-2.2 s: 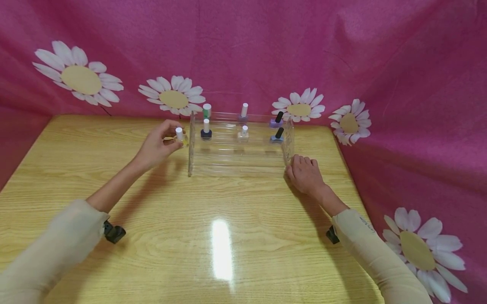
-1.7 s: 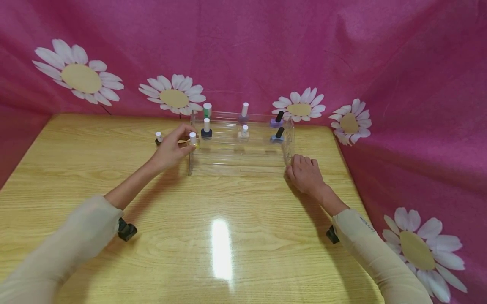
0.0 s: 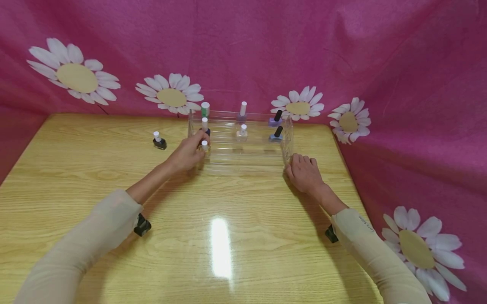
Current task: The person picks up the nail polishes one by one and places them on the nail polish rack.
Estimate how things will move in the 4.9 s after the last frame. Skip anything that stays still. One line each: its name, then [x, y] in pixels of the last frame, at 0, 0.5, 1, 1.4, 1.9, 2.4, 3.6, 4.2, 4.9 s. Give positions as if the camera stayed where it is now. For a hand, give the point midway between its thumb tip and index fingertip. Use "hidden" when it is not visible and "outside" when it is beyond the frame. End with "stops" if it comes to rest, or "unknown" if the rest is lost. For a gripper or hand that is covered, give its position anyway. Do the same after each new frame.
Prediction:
black nail polish with white cap: [158, 141] [158, 141] [158, 141] [158, 141] [158, 141] [158, 141] [161, 140] [159, 136] [171, 127]
left hand: [211, 147] [212, 148] [211, 148] [202, 143] [166, 130] [163, 133] [168, 140] [166, 134] [179, 126]

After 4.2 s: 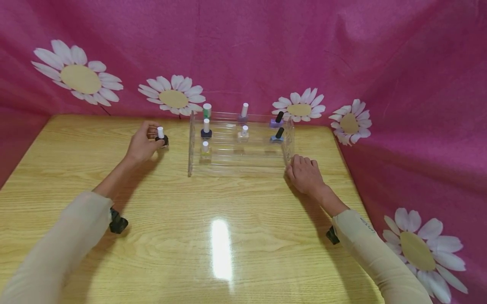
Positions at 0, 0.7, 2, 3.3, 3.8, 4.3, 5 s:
black nail polish with white cap: [161, 137] [174, 129] [224, 133] [244, 147] stops
left hand: [168, 135] [181, 127] [230, 133] [249, 146] stops

